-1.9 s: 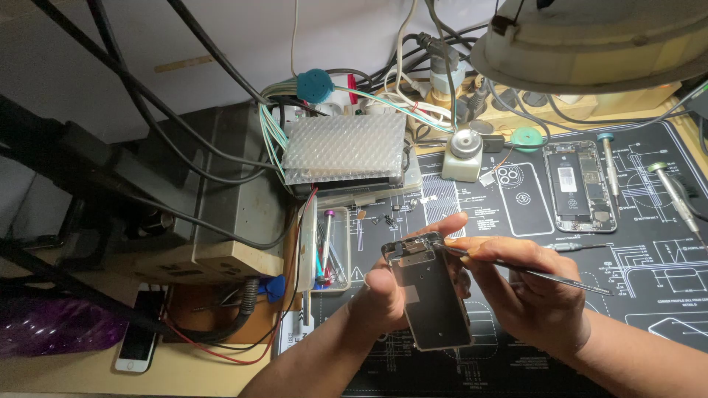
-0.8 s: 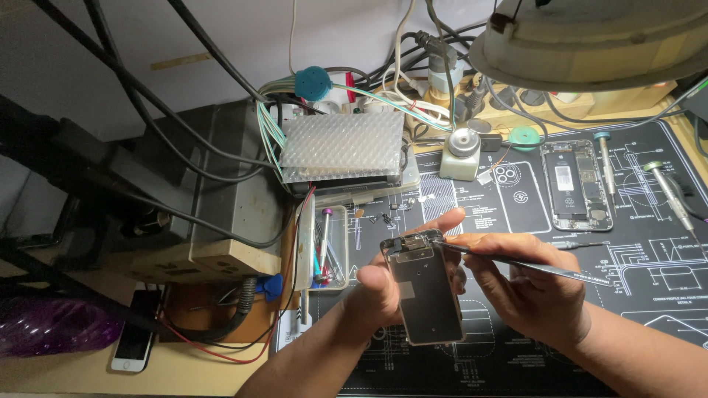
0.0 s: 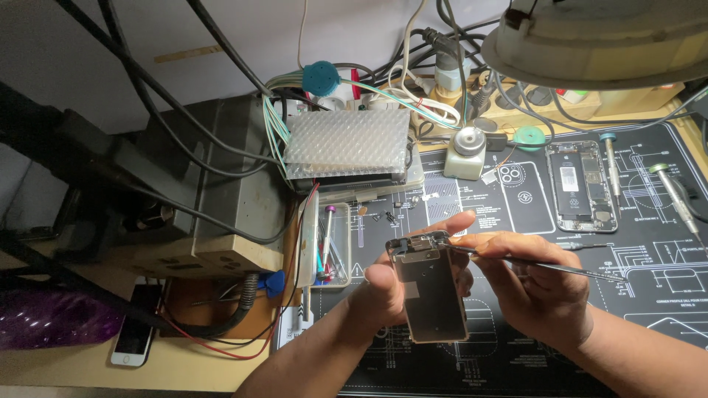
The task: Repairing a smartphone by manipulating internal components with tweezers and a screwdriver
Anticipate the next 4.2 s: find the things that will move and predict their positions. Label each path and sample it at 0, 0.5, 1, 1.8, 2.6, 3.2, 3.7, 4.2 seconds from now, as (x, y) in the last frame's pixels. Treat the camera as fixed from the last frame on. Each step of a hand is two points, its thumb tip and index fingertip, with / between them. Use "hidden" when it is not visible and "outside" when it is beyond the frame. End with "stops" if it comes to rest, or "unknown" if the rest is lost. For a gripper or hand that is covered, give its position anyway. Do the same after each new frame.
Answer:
phone display assembly: (428, 287) (432, 288) (428, 288) (427, 289) (430, 287) (436, 261) (460, 275) (474, 279)
metal tweezers: (534, 263) (539, 260) (535, 261) (538, 271) (545, 259) (514, 228) (517, 242) (516, 235)
left hand: (372, 274)/(469, 219) (377, 279)/(473, 217) (366, 276)/(469, 217) (367, 275)/(470, 220) (366, 264)/(471, 213) (492, 313)/(423, 199) (473, 259)/(471, 239) (481, 253)/(481, 243)
right hand: (485, 260)/(486, 254) (490, 257)/(492, 251) (485, 265)/(492, 247) (489, 261)/(484, 254) (489, 265)/(503, 247) (480, 244)/(466, 246) (477, 253)/(471, 262) (476, 256)/(480, 277)

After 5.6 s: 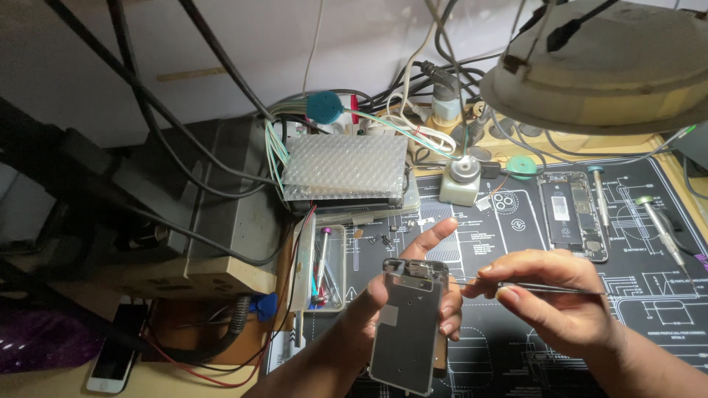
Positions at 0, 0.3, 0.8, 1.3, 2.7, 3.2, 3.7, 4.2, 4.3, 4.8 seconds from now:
phone display assembly: (408, 326) (408, 325) (407, 326) (402, 328) (420, 315) stops
metal tweezers: (529, 286) (528, 290) (527, 288) (518, 283) (464, 321) stops
left hand: (385, 285)/(453, 224) (385, 290)/(462, 226) (384, 293)/(463, 229) (389, 297)/(469, 233) (412, 232)/(444, 242) (431, 244)/(451, 294) (427, 241)/(441, 306) (431, 243)/(445, 312) (430, 242)/(445, 310) (429, 238)/(445, 305)
right hand: (503, 294)/(486, 278) (493, 303)/(485, 280) (487, 295)/(481, 278) (491, 293)/(480, 291) (459, 292)/(453, 279) (460, 300)/(462, 296) (456, 295)/(451, 287) (463, 295)/(460, 293) (458, 295)/(460, 293) (460, 294)/(467, 298)

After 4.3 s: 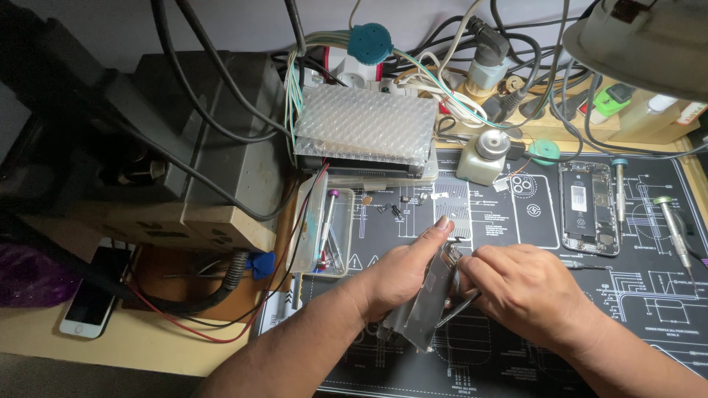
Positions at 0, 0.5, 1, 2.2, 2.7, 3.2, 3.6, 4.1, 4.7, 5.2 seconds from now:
left hand: (447, 216)/(456, 286) (447, 212)/(456, 282) (446, 215)/(458, 284) (445, 213)/(456, 282) (446, 216)/(465, 265) (446, 218)/(472, 244) (444, 216)/(460, 225) (448, 221)/(458, 221) (446, 218)/(469, 233) (443, 218)/(457, 221)

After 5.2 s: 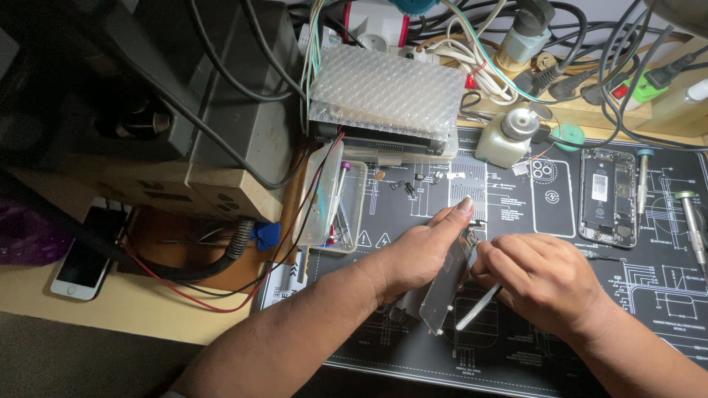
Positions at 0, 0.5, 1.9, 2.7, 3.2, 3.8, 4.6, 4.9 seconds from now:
phone display assembly: (445, 283) (447, 265) (446, 234) (457, 233) (447, 227) (451, 241) (495, 265) (500, 276)
metal tweezers: (481, 303) (515, 292) (525, 222) (538, 215) (561, 229) (506, 269) (617, 246) (548, 318)
left hand: (466, 200)/(473, 204) (449, 181)/(479, 183) (455, 257)/(456, 144) (485, 267)/(465, 147) (486, 223)/(454, 162) (469, 256)/(452, 192) (494, 237)/(481, 209) (483, 253)/(467, 211)
right hand: (479, 259)/(487, 256) (505, 248)/(512, 239) (475, 252)/(479, 241) (495, 232)/(483, 225) (546, 229)/(507, 216) (476, 269)/(467, 253) (596, 250)/(596, 238) (534, 324)/(519, 297)

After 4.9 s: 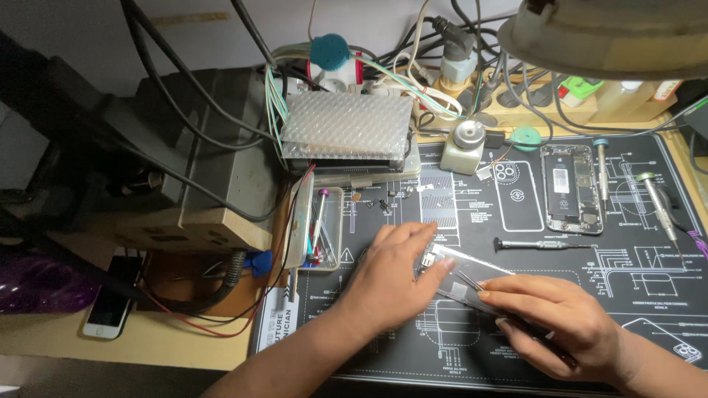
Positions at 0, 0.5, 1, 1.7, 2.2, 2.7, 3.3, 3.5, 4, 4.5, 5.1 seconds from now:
phone display assembly: (470, 281) (459, 271) stops
metal tweezers: (514, 315) (478, 305) (474, 299) (474, 299) (473, 299) (481, 299) (475, 296) (473, 296) stops
left hand: (450, 261)/(436, 224) (416, 284)/(414, 262) (416, 288)/(419, 290) (414, 291)/(423, 291) (415, 292)/(422, 293) (414, 292)/(423, 291) (413, 292)/(422, 291) (415, 291)/(422, 292) stops
right hand: (504, 323)/(485, 299) (481, 318)/(458, 303) (476, 306)/(454, 297) (471, 306)/(452, 295) (473, 305)/(453, 296) (474, 301)/(455, 295) (477, 299)/(459, 293) (475, 300)/(456, 290) (467, 303)/(450, 291) stops

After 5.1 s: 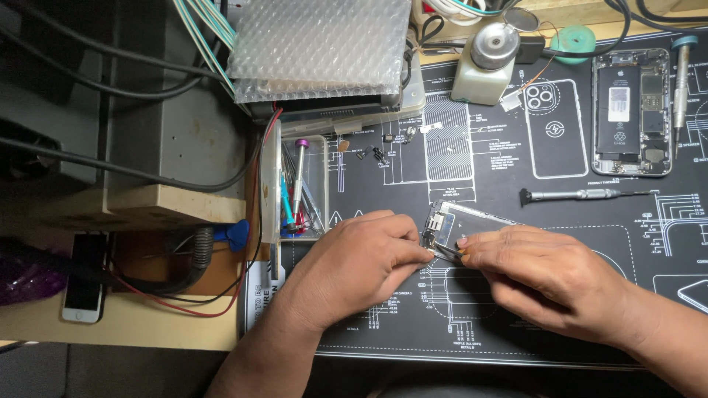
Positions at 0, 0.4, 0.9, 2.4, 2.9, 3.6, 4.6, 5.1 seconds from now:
metal tweezers: (491, 270) (493, 270) (508, 276) (492, 271) stops

